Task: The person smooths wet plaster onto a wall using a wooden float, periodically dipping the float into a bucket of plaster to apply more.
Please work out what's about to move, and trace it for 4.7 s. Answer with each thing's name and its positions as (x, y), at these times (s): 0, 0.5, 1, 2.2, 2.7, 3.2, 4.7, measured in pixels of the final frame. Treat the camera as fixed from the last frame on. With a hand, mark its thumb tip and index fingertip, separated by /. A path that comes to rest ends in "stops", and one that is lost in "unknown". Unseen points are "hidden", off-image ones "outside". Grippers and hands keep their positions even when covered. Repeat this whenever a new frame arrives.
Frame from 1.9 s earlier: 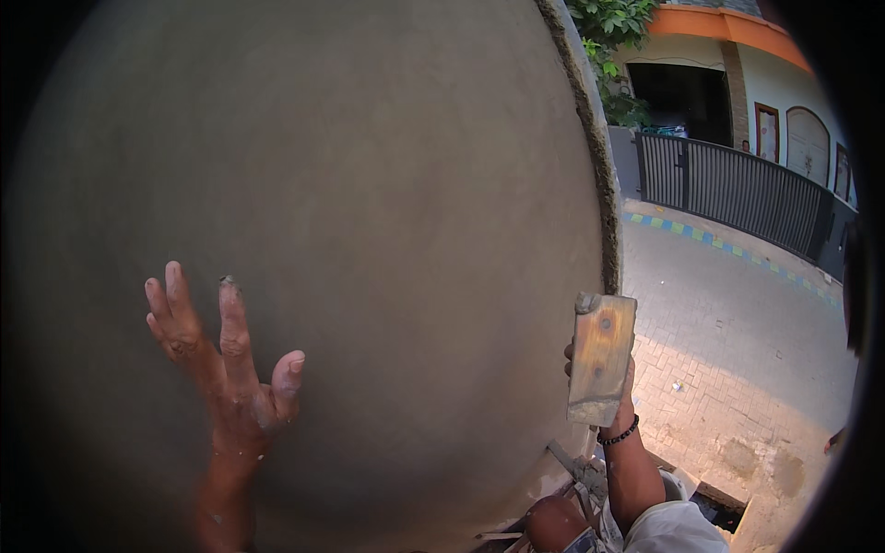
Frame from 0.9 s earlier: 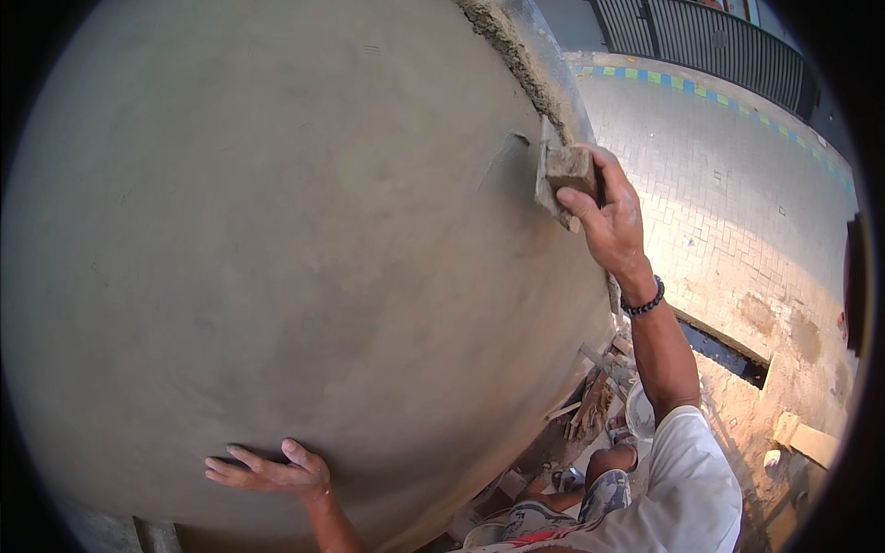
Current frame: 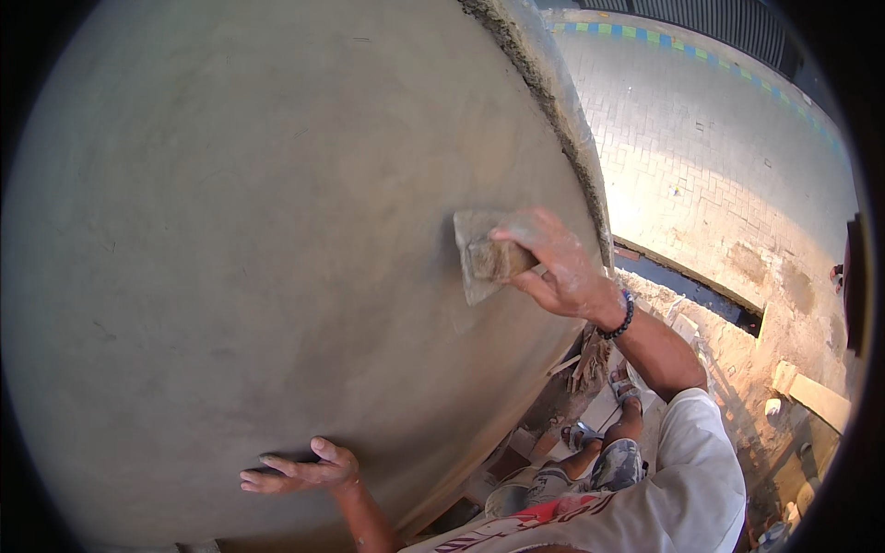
wooden plastering float: (491, 257) (452, 332) (441, 326) (376, 193) (406, 307) (375, 315) (407, 316)
right hand: (506, 269)/(496, 222) (470, 360)/(443, 331) (468, 349)/(443, 319) (410, 221)/(368, 154) (435, 327)/(386, 305) (407, 332)/(366, 309) (420, 322)/(405, 294)

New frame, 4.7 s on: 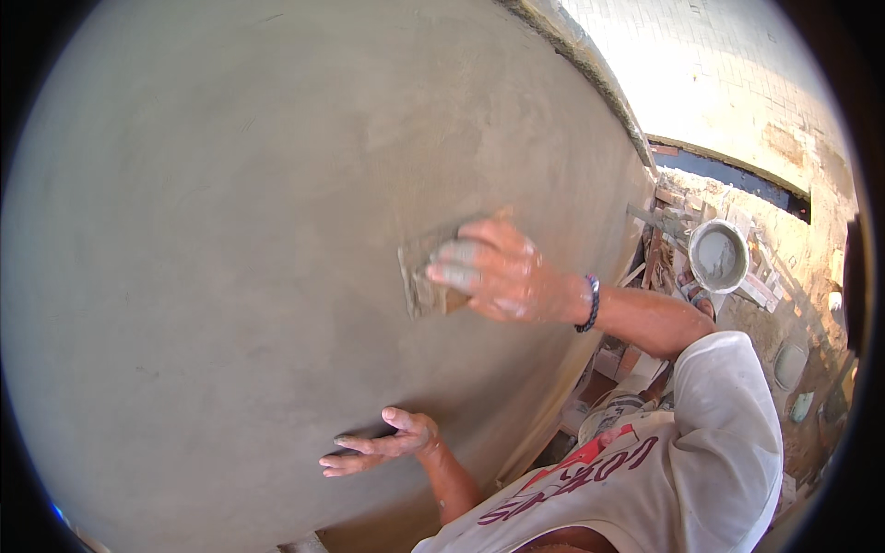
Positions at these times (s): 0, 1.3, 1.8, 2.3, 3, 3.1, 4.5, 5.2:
wooden plastering float: (440, 271) (445, 94) (407, 79) (484, 104) (426, 90) (421, 174) (502, 97) (355, 163)
right hand: (457, 272)/(429, 251) (426, 73)/(464, 41) (380, 75)/(411, 34) (440, 68)/(476, 34) (361, 98)/(398, 49) (360, 158)/(391, 101) (482, 73)/(515, 60) (357, 170)/(384, 99)

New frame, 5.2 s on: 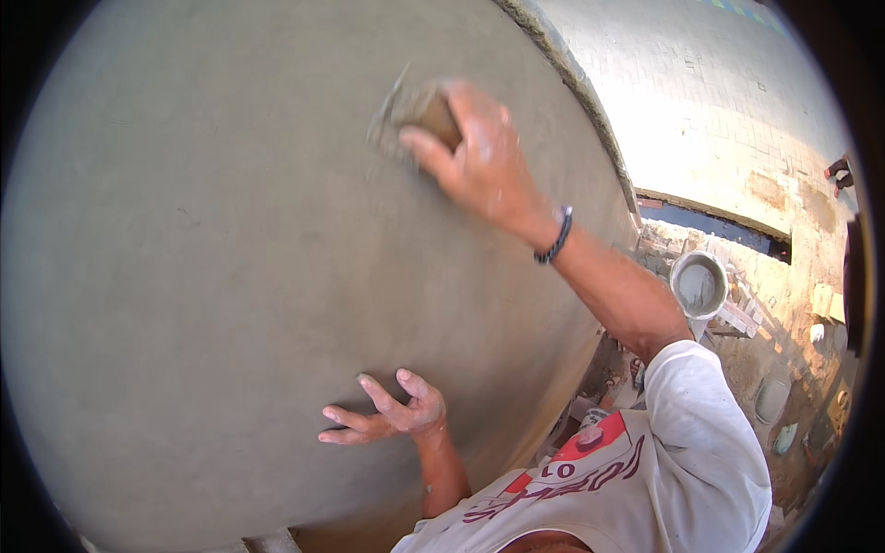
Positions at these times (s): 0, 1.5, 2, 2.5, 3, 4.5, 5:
wooden plastering float: (420, 124) (515, 97) (558, 189) (515, 214) (431, 241) (532, 158) (523, 171)
right hand: (424, 127)/(451, 84) (499, 55)/(527, 53) (552, 161)/(566, 162) (513, 166)/(534, 158) (434, 237)/(452, 199) (524, 141)/(543, 142) (501, 148)/(523, 141)

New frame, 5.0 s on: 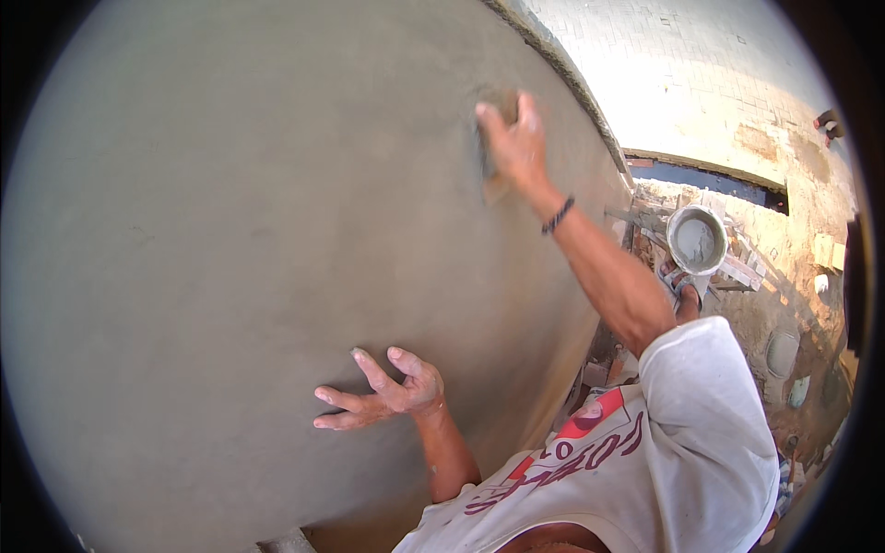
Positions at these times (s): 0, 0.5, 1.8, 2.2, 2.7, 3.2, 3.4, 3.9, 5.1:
wooden plastering float: (495, 138) (544, 168) (707, 282) (697, 273) (695, 265) (634, 202) (596, 147) (562, 145) (548, 184)
left hand: (389, 351)/(352, 350) (388, 354)/(348, 354) (389, 337)/(324, 360) (424, 307)/(361, 321) (412, 307)/(351, 321) (375, 375)/(326, 387) (384, 375)/(336, 385) (385, 378)/(338, 387) (391, 373)/(349, 382)
right hand: (468, 117)/(492, 108) (534, 137)/(543, 138) (710, 268)/(708, 280) (699, 255)/(704, 265) (700, 256)/(694, 258) (641, 191)/(625, 181) (602, 157)/(590, 140) (572, 152)/(563, 125) (561, 179)/(543, 151)

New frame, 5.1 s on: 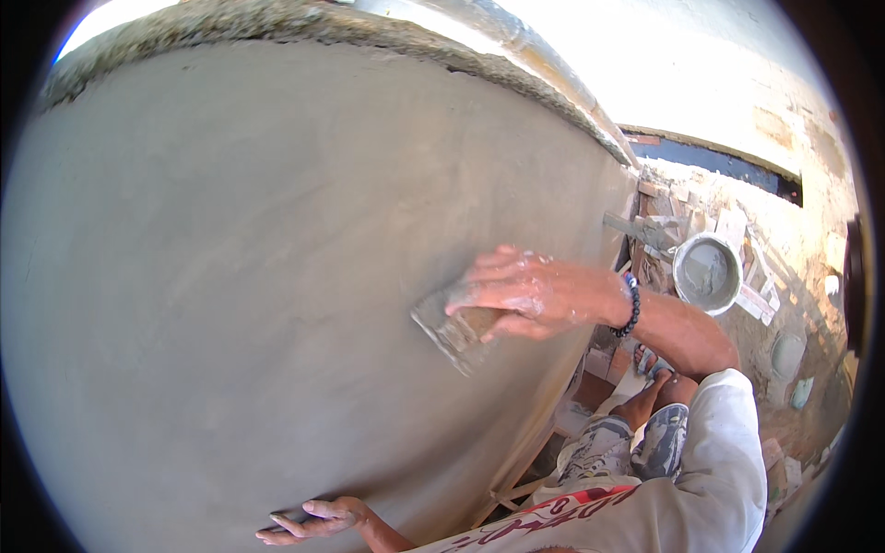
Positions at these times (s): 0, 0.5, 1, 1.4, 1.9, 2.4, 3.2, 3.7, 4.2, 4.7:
wooden plastering float: (459, 324) (510, 234) (520, 250) (519, 267) (496, 170) (533, 199) (485, 230) (543, 161) (532, 232) (438, 203)
right hand: (485, 306)/(455, 266) (522, 243)/(516, 208) (532, 247)/(522, 213) (530, 267)/(520, 235) (494, 176)/(511, 153) (525, 160)/(541, 165) (494, 185)/(526, 174) (539, 133)/(556, 139) (540, 186)/(562, 187) (433, 197)/(479, 160)

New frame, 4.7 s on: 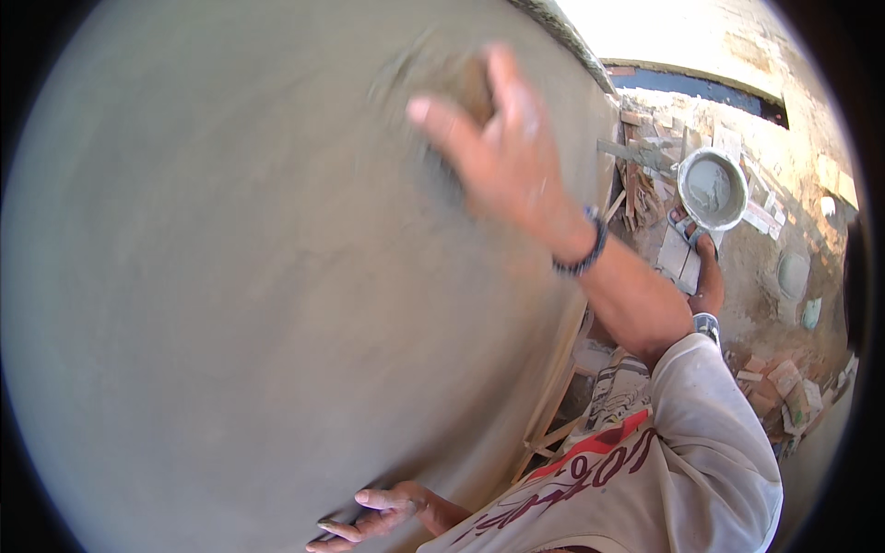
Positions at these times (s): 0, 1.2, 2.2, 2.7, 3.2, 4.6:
wooden plastering float: (445, 113) (447, 66) (477, 141) (353, 205) (453, 160) (460, 90)
left hand: (350, 488)/(308, 511) (359, 487)/(320, 496) (356, 488)/(324, 499) (357, 489)/(325, 498) (356, 486)/(322, 494) (353, 485)/(318, 488)
right hand: (441, 103)/(484, 64) (407, 19)/(459, 10) (442, 69)/(487, 57) (371, 171)/(425, 99) (422, 146)/(472, 125) (421, 53)/(458, 32)

